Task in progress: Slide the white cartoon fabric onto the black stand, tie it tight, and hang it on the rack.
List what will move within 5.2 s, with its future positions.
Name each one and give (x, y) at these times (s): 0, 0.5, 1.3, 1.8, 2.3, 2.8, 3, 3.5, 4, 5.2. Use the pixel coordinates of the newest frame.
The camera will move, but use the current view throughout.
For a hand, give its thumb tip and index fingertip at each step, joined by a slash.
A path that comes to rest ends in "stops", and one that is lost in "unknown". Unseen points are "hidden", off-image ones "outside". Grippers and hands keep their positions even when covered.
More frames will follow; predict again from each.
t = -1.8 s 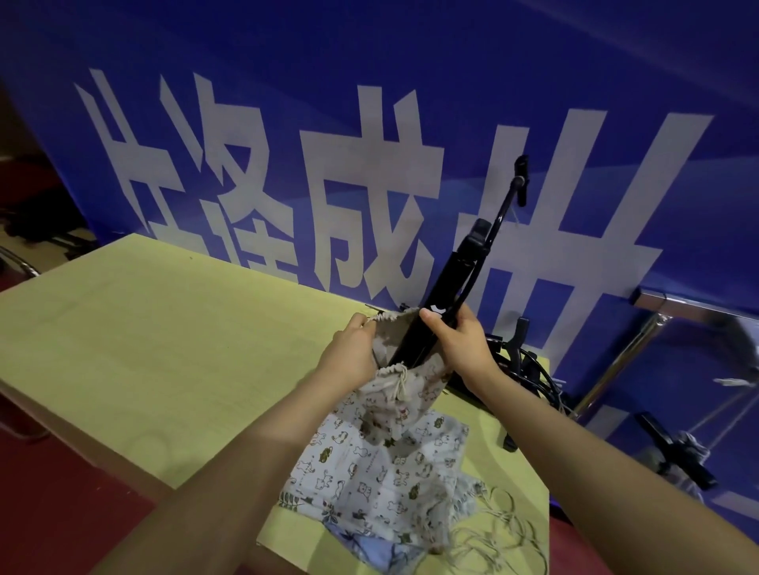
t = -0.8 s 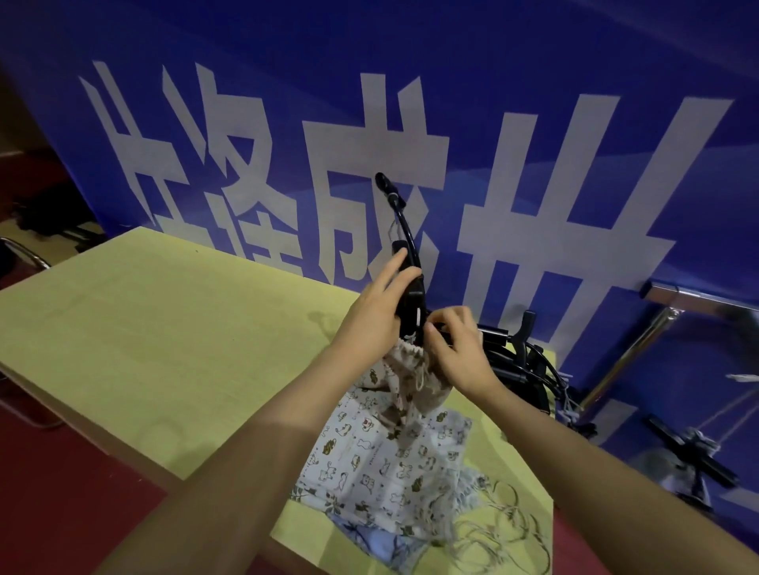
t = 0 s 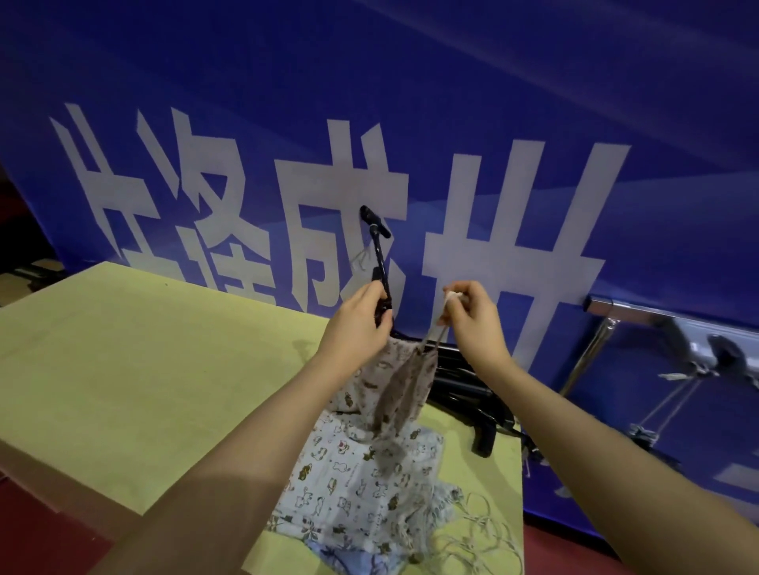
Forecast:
black hand pump (stand): (382, 302) (390, 271) (389, 282) (381, 282) (374, 280) (468, 244) (543, 244) (680, 472) outside (702, 483)
white cartoon-print drawstring bag: (391, 391) (378, 367) (376, 393) (366, 413) (369, 416) (457, 411) (540, 430) (653, 548) outside (642, 512)
left hand: (391, 306)/(385, 292) (384, 280)/(394, 252) (410, 306)/(393, 295) (382, 318)/(380, 281) (379, 320)/(372, 287) (509, 285)/(494, 255) (612, 298)/(590, 267) outside/(708, 427) outside (739, 408)/(740, 411)
right hand: (451, 291)/(442, 292) (416, 216)/(420, 239) (387, 204)/(405, 228) (414, 165)/(420, 202) (446, 155)/(458, 209) (680, 96)/(653, 96) outside outside outside outside

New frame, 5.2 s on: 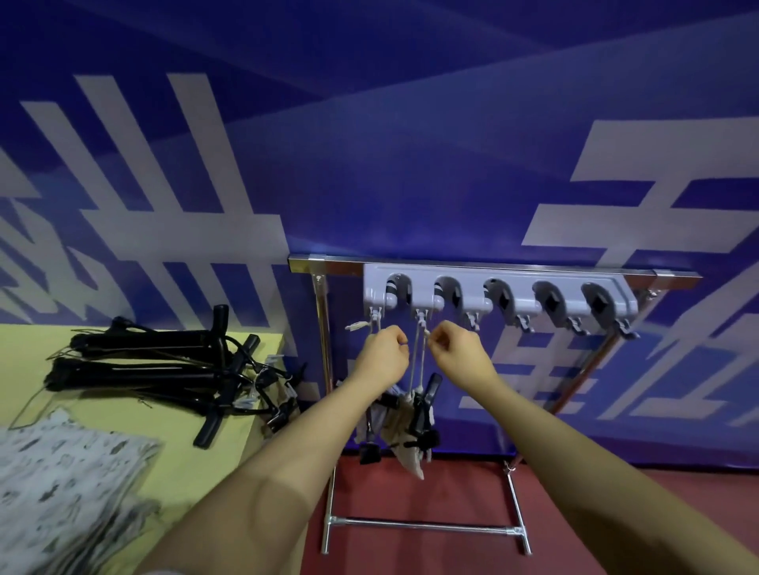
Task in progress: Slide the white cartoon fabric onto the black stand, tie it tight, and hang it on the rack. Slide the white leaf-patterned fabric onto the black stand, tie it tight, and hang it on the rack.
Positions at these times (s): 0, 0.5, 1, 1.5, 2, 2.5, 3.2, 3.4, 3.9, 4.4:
white cartoon-print drawstring bag: (59, 492) (59, 492) (59, 492) (57, 500) (42, 498) (37, 494) (60, 511) (58, 515) (49, 500) (68, 503)
left hand: (400, 345)/(406, 347) (306, 427)/(310, 423) (94, 487)/(103, 476) (106, 502)/(96, 482) outside/(14, 454) outside/(21, 448) (16, 454)/(40, 436) (22, 461)/(49, 445) (11, 459)/(41, 425) (6, 432)/(33, 401)
right hand: (430, 339)/(433, 346) (354, 411)/(348, 425) (166, 456)/(157, 466) (126, 477)/(119, 473) (90, 450)/(103, 445) (49, 481)/(47, 487) (135, 426)/(133, 418) (136, 423)/(132, 428) (78, 410)/(85, 412) (76, 394)/(77, 386)

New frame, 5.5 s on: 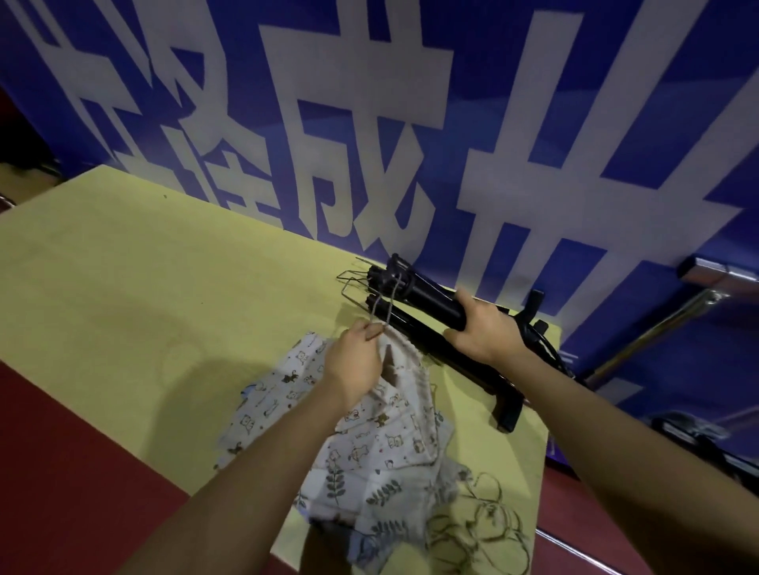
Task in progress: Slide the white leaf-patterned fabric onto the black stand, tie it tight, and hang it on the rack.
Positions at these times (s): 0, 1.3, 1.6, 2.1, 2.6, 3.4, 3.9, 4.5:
black hand pump (stand): (463, 315) (462, 395) (469, 396) (461, 350) (452, 359) (522, 378) (507, 373) (444, 310)
white cartoon-print drawstring bag: (362, 415) (316, 415) (322, 413) (321, 419) (320, 427) (395, 422) (396, 419) (414, 435)
left hand: (367, 344)/(378, 331) (400, 410)/(400, 357) (415, 403)/(416, 370) (422, 382)/(400, 357) (407, 403)/(387, 380) (485, 414)/(466, 385) (436, 401)/(454, 350) (429, 345)/(394, 292)
right hand: (445, 328)/(451, 302) (432, 405)/(430, 374) (438, 411)/(433, 377) (433, 419)/(452, 389) (452, 388)/(449, 372) (528, 393)/(519, 393) (507, 382)/(506, 383) (406, 367)/(436, 380)

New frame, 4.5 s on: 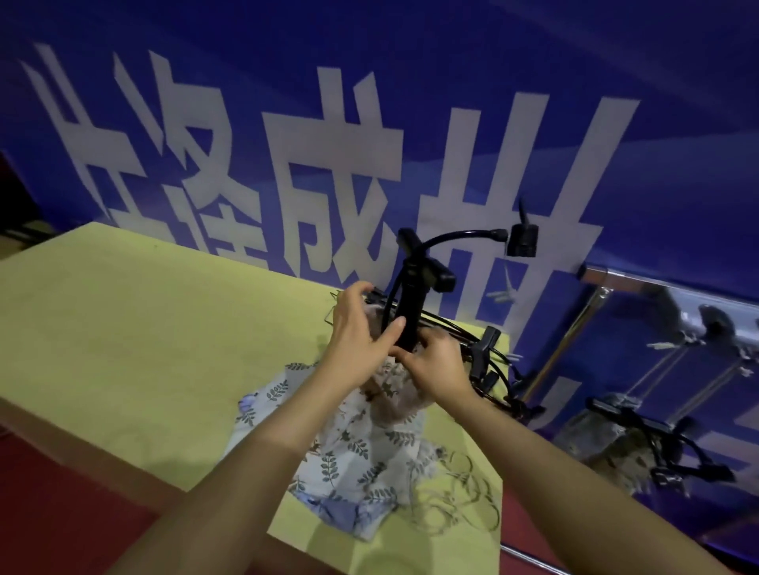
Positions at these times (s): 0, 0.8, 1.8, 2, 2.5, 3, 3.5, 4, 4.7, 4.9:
black hand pump (stand): (410, 306) (367, 305) (361, 300) (362, 301) (362, 296) (376, 305) (387, 266) (391, 278) (403, 282) (400, 281)
white cartoon-print drawstring bag: (394, 391) (380, 384) (387, 386) (387, 384) (369, 376) (352, 380) (348, 368) (372, 370) (378, 363) (378, 362)
left hand: (400, 316)/(373, 282) (377, 297)/(359, 258) (371, 297)/(345, 255) (372, 297)/(345, 253) (375, 298)/(353, 255) (378, 306)/(380, 263) (392, 264)/(393, 225) (400, 280)/(386, 246) (410, 276)/(382, 257) (408, 275)/(391, 232)
right hand: (384, 344)/(408, 354) (411, 347)/(415, 349) (405, 336)/(405, 332) (413, 319)/(416, 329) (401, 267)/(392, 280) (400, 223)/(391, 228) (410, 143)/(412, 150) (431, 146)/(437, 199) (420, 115)/(430, 166) (417, 121)/(435, 172)

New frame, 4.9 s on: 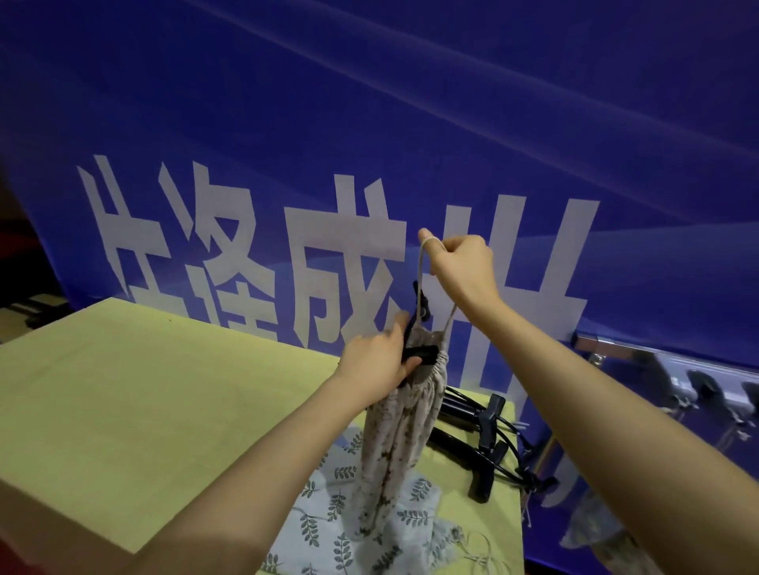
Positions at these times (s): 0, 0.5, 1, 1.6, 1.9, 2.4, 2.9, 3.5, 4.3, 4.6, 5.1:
black hand pump (stand): (413, 354) (393, 330) (369, 301) (346, 358) (375, 400) (479, 396) (655, 514) outside (726, 545) (743, 543) (743, 543)
white cartoon-print drawstring bag: (397, 433) (389, 423) (399, 402) (402, 421) (431, 433) (484, 432) (677, 551) outside (705, 535) (707, 551) (707, 551)
left hand: (420, 349)/(403, 311) (393, 332)/(397, 311) (365, 314)/(391, 277) (435, 311)/(424, 323) (426, 323)/(415, 335) (527, 316)/(498, 318) outside/(709, 423) outside outside outside (723, 473)/(740, 487)
right hand: (425, 227)/(441, 266) (473, 260)/(467, 280) (477, 262)/(466, 279) (428, 225)/(413, 240) (470, 211)/(453, 227) (628, 181)/(612, 206) outside outside outside outside outside

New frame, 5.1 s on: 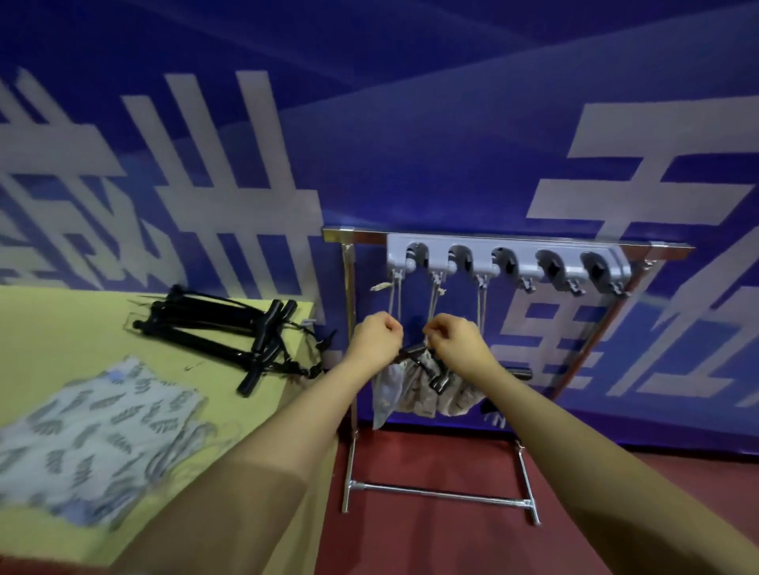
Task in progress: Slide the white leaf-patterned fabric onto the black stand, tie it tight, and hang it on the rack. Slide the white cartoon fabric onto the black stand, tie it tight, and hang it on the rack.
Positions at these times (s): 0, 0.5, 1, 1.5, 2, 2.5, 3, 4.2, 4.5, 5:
white leaf-patterned drawstring bag: (95, 439) (95, 439) (95, 439) (93, 439) (86, 428) (90, 429) (96, 427) (104, 418) stops
black hand pump (stand): (199, 344) (199, 344) (199, 344) (199, 344) (199, 344) (199, 344) (199, 344) (194, 343) (206, 346) (188, 320)
left hand: (394, 328)/(398, 337) (213, 385)/(223, 381) (162, 410)/(163, 405) (163, 400)/(163, 389) (99, 392)/(136, 366) (111, 390)/(127, 349) (121, 386)/(141, 340) (121, 353)/(130, 324) (134, 350)/(139, 330) (119, 356)/(126, 324)
right hand: (432, 330)/(422, 334) (272, 374)/(260, 379) (209, 400)/(203, 389) (170, 382)/(173, 387) (168, 382)/(166, 374) (205, 394)/(212, 386) (174, 349)/(177, 352) (190, 342)/(195, 330) (205, 355)/(217, 339) (175, 338)/(197, 321)

